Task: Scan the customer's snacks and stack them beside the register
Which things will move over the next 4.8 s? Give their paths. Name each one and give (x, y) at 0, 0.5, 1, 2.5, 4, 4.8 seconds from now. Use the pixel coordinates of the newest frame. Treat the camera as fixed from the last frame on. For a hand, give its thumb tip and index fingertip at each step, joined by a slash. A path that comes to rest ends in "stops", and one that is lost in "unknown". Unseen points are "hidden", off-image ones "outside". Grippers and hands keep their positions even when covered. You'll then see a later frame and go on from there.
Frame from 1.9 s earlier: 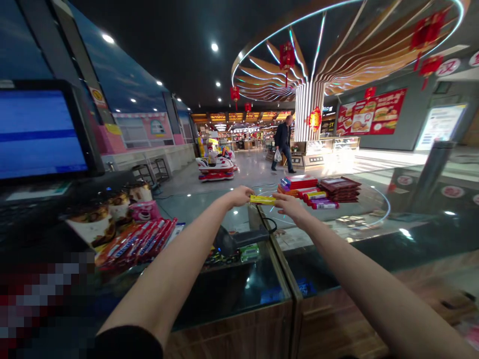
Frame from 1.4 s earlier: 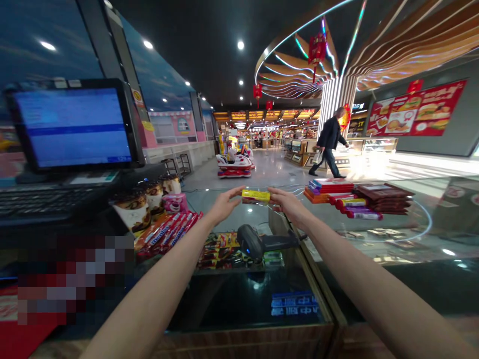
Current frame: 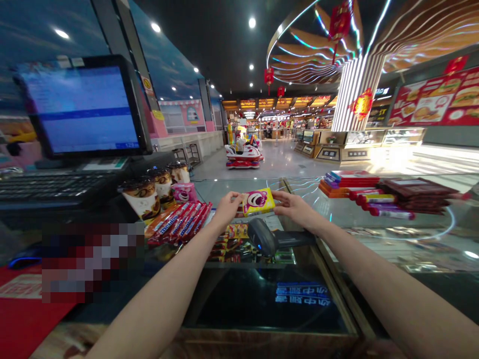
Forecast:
yellow candy box with pink bear: (258, 201) (262, 204) (262, 208) (247, 203) stops
black handheld barcode scanner: (273, 237) (273, 237) (273, 237) (270, 237) (269, 219) (270, 230)
left hand: (245, 195)/(244, 198) (252, 199)/(248, 204) (254, 213)/(248, 201) (241, 212)/(237, 204) stops
right hand: (274, 212)/(264, 193) (275, 205)/(267, 201) (275, 208)/(268, 204) (287, 255)/(270, 232) (279, 232)/(275, 219) (281, 246)/(274, 226)

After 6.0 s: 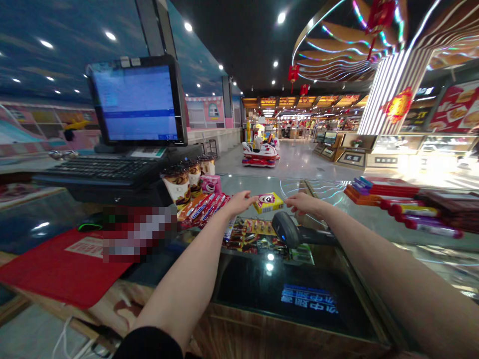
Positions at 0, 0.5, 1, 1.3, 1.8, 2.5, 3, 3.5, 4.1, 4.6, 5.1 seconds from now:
yellow candy box with pink bear: (268, 202) (267, 202) (264, 193) (262, 193) (259, 194) (257, 198) (253, 193) (238, 186) (221, 183) (220, 178) (220, 178)
left hand: (261, 200)/(254, 194) (257, 202)/(257, 199) (258, 205)/(258, 196) (255, 205)/(254, 199) (257, 204)/(250, 198) (249, 189)/(256, 187) (236, 187)/(251, 182) (224, 179)/(237, 180) (210, 177)/(222, 170) (206, 174)/(219, 163) (207, 174)/(218, 163)
right hand: (286, 202)/(283, 207) (279, 200)/(277, 202) (277, 191)/(271, 187) (274, 188)/(269, 185) (270, 189)/(263, 186) (271, 190)/(260, 190) (263, 192)/(259, 190) (241, 185)/(241, 187) (218, 170)/(218, 178) unknown

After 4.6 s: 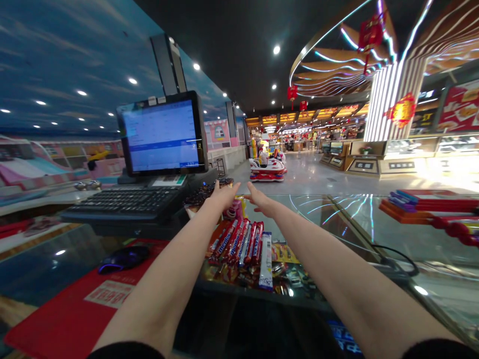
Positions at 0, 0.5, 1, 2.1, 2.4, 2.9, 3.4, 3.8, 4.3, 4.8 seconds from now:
purple candy tube: outside outside outside outside outside outside outside (477, 247) (423, 223) (345, 210)
left hand: (229, 198)/(241, 184) (230, 197)/(239, 184) (231, 196)/(239, 183) (348, 204)/(347, 202) (405, 216)/(402, 214) (464, 249)/(468, 236) (461, 260)/(466, 247) (439, 247)/(445, 233) (393, 223)/(397, 216) (324, 212)/(327, 202)

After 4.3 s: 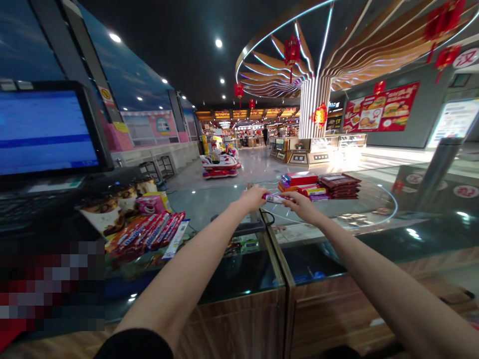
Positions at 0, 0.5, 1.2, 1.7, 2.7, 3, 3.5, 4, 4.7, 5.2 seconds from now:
black handheld barcode scanner: (241, 228) (241, 228) (241, 228) (241, 228) (229, 220) (229, 221) (231, 229) (229, 235) stops
purple candy tube: (275, 198) (233, 197) (215, 211) (213, 215) (209, 218) (210, 218) (213, 216) (213, 217) (212, 219) (184, 206)
left hand: (265, 201)/(270, 196) (224, 201)/(228, 193) (207, 217)/(209, 210) (207, 227)/(207, 220) (207, 225)/(206, 214) (207, 225)/(206, 214) (206, 224)/(206, 215) (203, 225)/(207, 219) (205, 227)/(209, 218) (191, 213)/(185, 207)
right hand: (282, 202)/(278, 197) (245, 202)/(242, 194) (237, 214)/(230, 203) (241, 240)/(230, 220) (236, 229)/(234, 222) (236, 231)/(234, 223) (241, 239)/(234, 227) (240, 217)/(237, 217) (240, 212)/(237, 213) (242, 210)/(239, 212)

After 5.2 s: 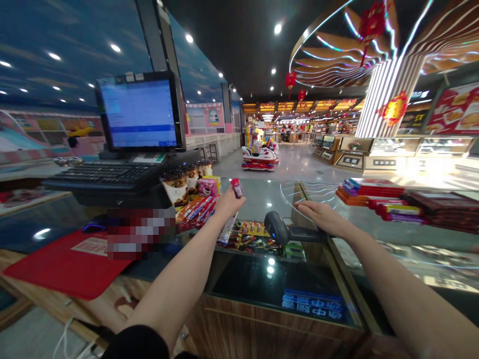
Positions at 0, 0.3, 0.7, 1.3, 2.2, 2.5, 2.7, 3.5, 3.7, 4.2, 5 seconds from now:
purple candy tube: (237, 189) (230, 185) (226, 184) (225, 185) (220, 188) (219, 189) (218, 189) (219, 185) stops
left hand: (242, 197)/(236, 191) (233, 191)/(232, 192) (227, 191)/(226, 186) (226, 195)/(224, 189) (208, 185)/(217, 181) (207, 188)/(218, 181) (207, 188)/(217, 180) (206, 185)/(216, 178) (213, 183)/(223, 179) (240, 184)/(249, 182) (328, 189)/(331, 189)
right hand: (299, 207)/(292, 207) (294, 206)/(287, 205) (254, 190)/(246, 182) (226, 184)/(221, 180) (222, 188)/(220, 182) (221, 187)/(222, 177) (219, 187)/(220, 178) (233, 186)/(229, 178) (245, 186)/(239, 179) (291, 194)/(282, 187) (392, 219)/(376, 210)

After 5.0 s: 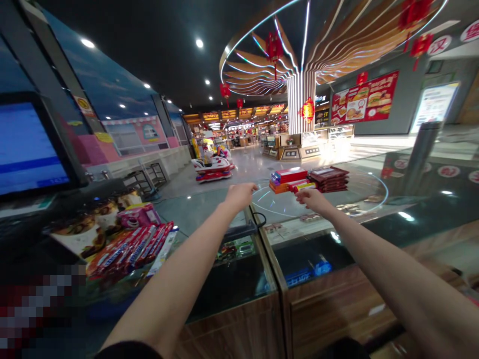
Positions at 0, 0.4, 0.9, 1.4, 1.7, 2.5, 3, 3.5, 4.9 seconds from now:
yellow candy tube: (304, 186) (304, 186) (304, 186) (303, 186) (298, 191) (251, 193) (229, 200) (220, 211) (215, 220)
purple candy tube: (308, 197) (308, 197) (310, 191) (309, 192) (304, 196) (297, 201) stops
left hand: (252, 191)/(257, 190) (281, 197)/(286, 191) (300, 196)/(304, 184) (300, 193)/(300, 186) (294, 197)/(293, 190) (243, 196)/(247, 191) (219, 204)/(225, 198) (211, 216)/(214, 208) (204, 232)/(206, 221)
right hand: (304, 200)/(294, 197) (320, 198)/(312, 195) (322, 197)/(318, 191) (320, 197)/(317, 190) (315, 197)/(311, 190) (301, 198)/(294, 189) (247, 205)/(242, 193) (232, 207)/(228, 200) (234, 250)/(223, 237)

